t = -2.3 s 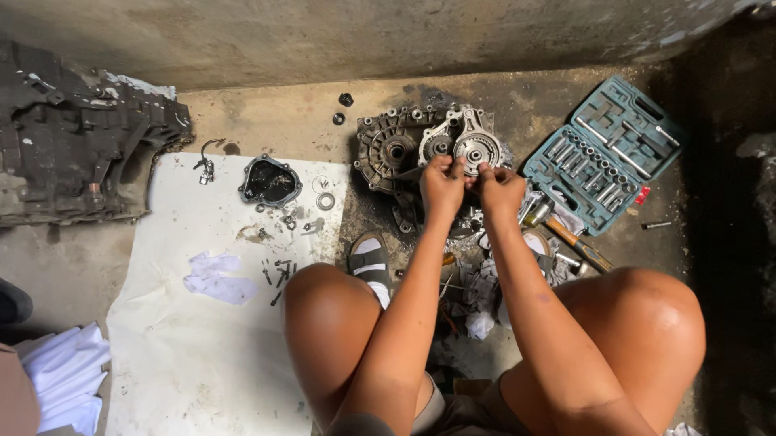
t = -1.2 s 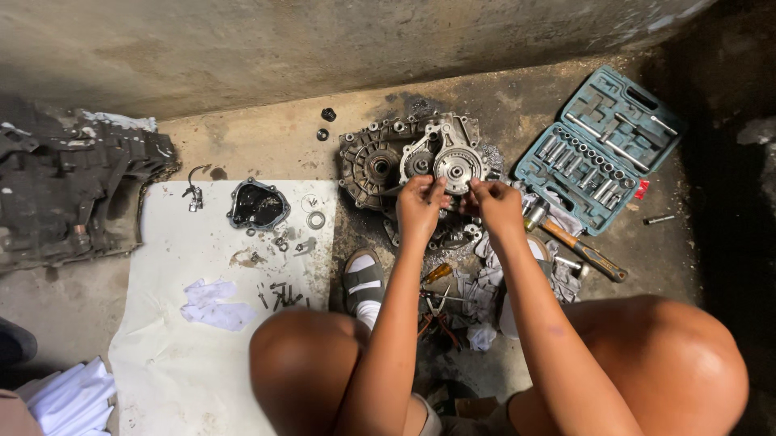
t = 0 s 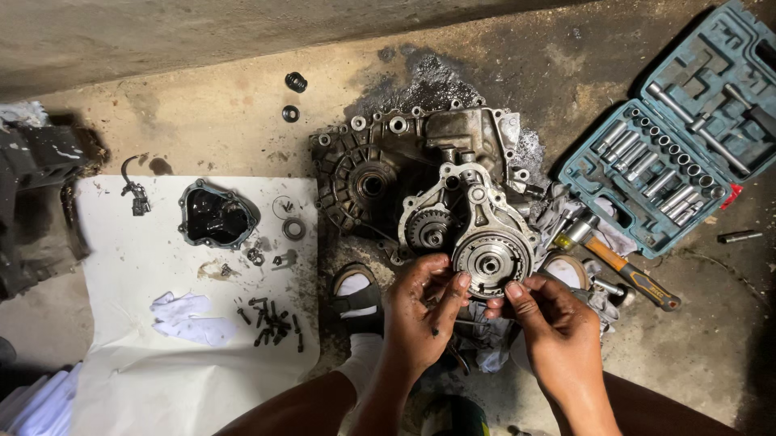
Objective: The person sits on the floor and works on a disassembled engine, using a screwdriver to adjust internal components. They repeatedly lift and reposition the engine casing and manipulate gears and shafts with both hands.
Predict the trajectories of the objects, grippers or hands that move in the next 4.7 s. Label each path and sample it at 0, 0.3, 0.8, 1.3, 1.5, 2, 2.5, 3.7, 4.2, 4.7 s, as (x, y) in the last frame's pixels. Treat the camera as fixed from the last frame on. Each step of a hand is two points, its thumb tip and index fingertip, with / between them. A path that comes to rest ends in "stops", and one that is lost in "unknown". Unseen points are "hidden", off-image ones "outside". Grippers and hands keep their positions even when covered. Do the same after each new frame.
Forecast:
large white paper sheet: (200, 309) (200, 309) (200, 309) (200, 309) (200, 309) (204, 271) (195, 312) (194, 347) stops
round silver gear hub: (490, 264) (491, 263) (493, 264) (506, 259) (484, 267) stops
left hand: (464, 281)/(451, 263) (468, 281)/(455, 265) (467, 284)/(453, 272) (484, 268)/(454, 240) (384, 359)/(358, 318) (215, 387)/(200, 377) (250, 367)/(209, 368) outside (254, 394)/(229, 402) outside
right hand: (513, 290)/(508, 289) (516, 289)/(511, 287) (518, 286)/(514, 287) (535, 238)/(527, 244) (534, 232)/(560, 227) outside/(658, 388) (623, 424)/(616, 367) unknown

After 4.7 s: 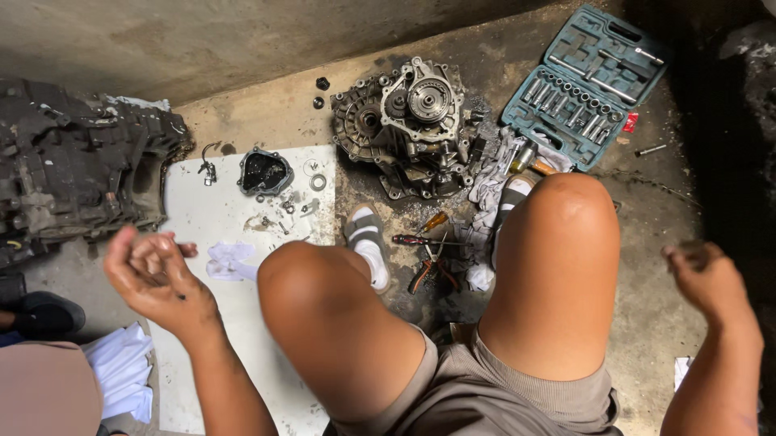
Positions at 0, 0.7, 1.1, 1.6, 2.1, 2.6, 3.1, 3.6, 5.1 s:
screwdriver with red and black handle: (418, 241) (418, 241) (418, 241) (418, 241) (418, 241) (418, 241) (418, 241) (418, 241) (484, 234)
round silver gear hub: (428, 99) (428, 99) (428, 99) (428, 99) (449, 110) (419, 123) (410, 126) (435, 113) (435, 113)
left hand: (170, 242)/(138, 238) (418, 108)/(405, 71) (416, 110)/(407, 92) (419, 111)/(423, 104) (476, 114)/(428, 104) (440, 126)/(386, 102) (433, 131)/(386, 113) (462, 105)/(427, 88) (389, 181)/(360, 166)
right hand: (666, 253)/(685, 252) (499, 147)/(502, 142) (472, 136)/(481, 141) (472, 136)/(490, 139) (449, 147)/(466, 157) (428, 153)/(447, 158) (426, 156)/(445, 158) (494, 193)/(502, 193) (486, 245)/(498, 248)

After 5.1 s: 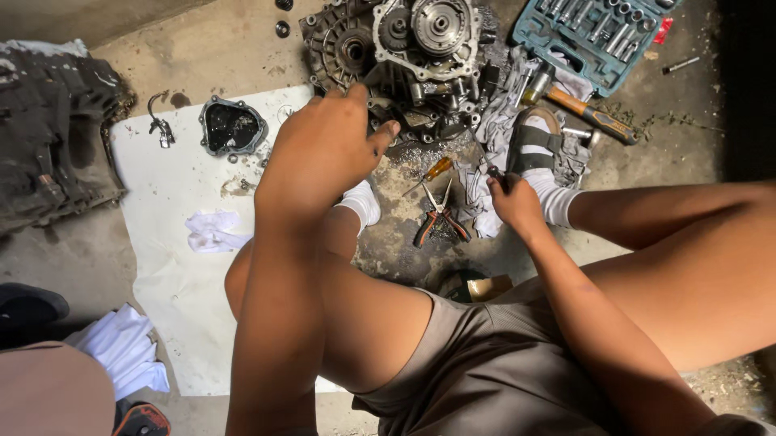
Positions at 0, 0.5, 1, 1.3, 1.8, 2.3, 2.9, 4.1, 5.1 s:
screwdriver with red and black handle: (495, 173) (484, 174) (461, 167) (448, 163) (449, 174) (445, 176) (439, 178) stops
left hand: (394, 128)/(353, 110) (393, 129)/(352, 108) (390, 130)/(352, 113) (384, 149)/(349, 129) (370, 172)/(341, 144) (366, 186)/(338, 153) (351, 200)/(321, 156) (353, 192)/(323, 153) (348, 210)/(324, 167)
right hand: (490, 180)/(501, 182) (474, 177)/(482, 182) (453, 172)/(462, 179) (440, 170)/(449, 179) (449, 187)/(459, 191) (438, 190)/(451, 199) (431, 187)/(444, 196) (431, 187)/(442, 198) (426, 185)/(440, 192)

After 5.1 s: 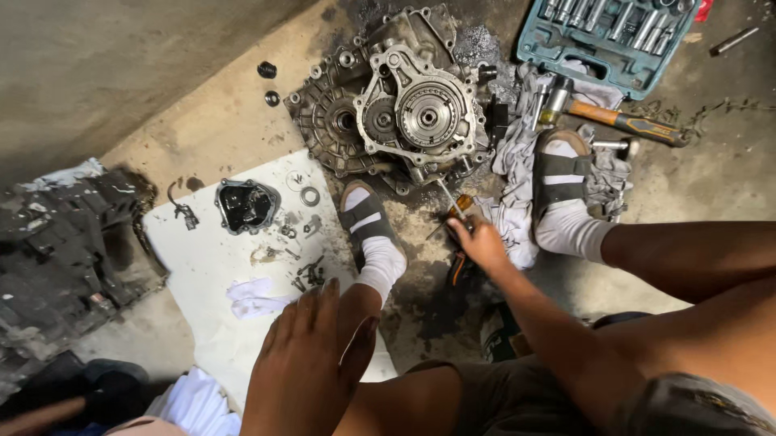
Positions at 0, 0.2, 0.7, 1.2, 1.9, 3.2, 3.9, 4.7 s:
screwdriver with red and black handle: (458, 212) (458, 212) (470, 211) (454, 237) (507, 247) stops
left hand: (367, 328)/(336, 281) (364, 332)/(333, 280) (361, 324)/(323, 272) (382, 294)/(350, 250) (403, 133)/(376, 96) (394, 136)/(380, 74) (397, 114)/(383, 78) (376, 137)/(369, 131)
right hand: (449, 217)/(466, 218) (449, 215)/(467, 210) (460, 205)/(476, 200) (443, 239)/(464, 242) (493, 205)/(511, 190) (487, 51)/(432, 40) (467, 51)/(458, 37) (502, 51)/(503, 46)

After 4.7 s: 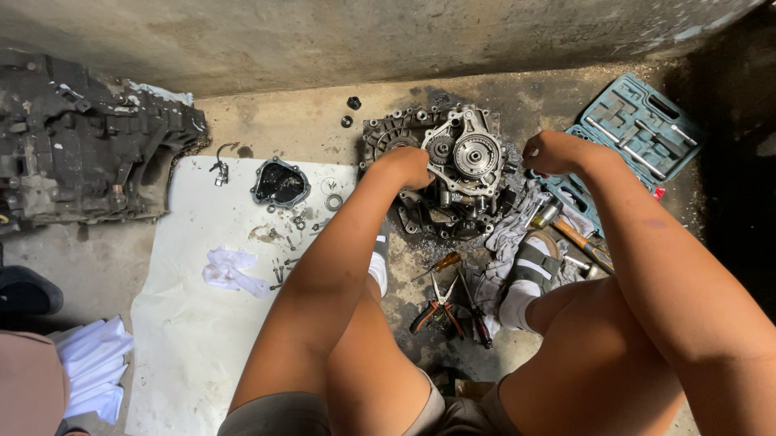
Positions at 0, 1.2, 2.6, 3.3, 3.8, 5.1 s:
left hand: (419, 180)/(415, 176) (397, 166)/(406, 156) (411, 176)/(408, 175) (420, 176)/(418, 175) (472, 147)/(459, 147) (455, 156)/(457, 154)
right hand: (527, 165)/(527, 165) (534, 165)/(533, 163) (537, 164)/(535, 163) (524, 158)/(518, 153) (485, 140)/(495, 143) (492, 153)/(490, 157)

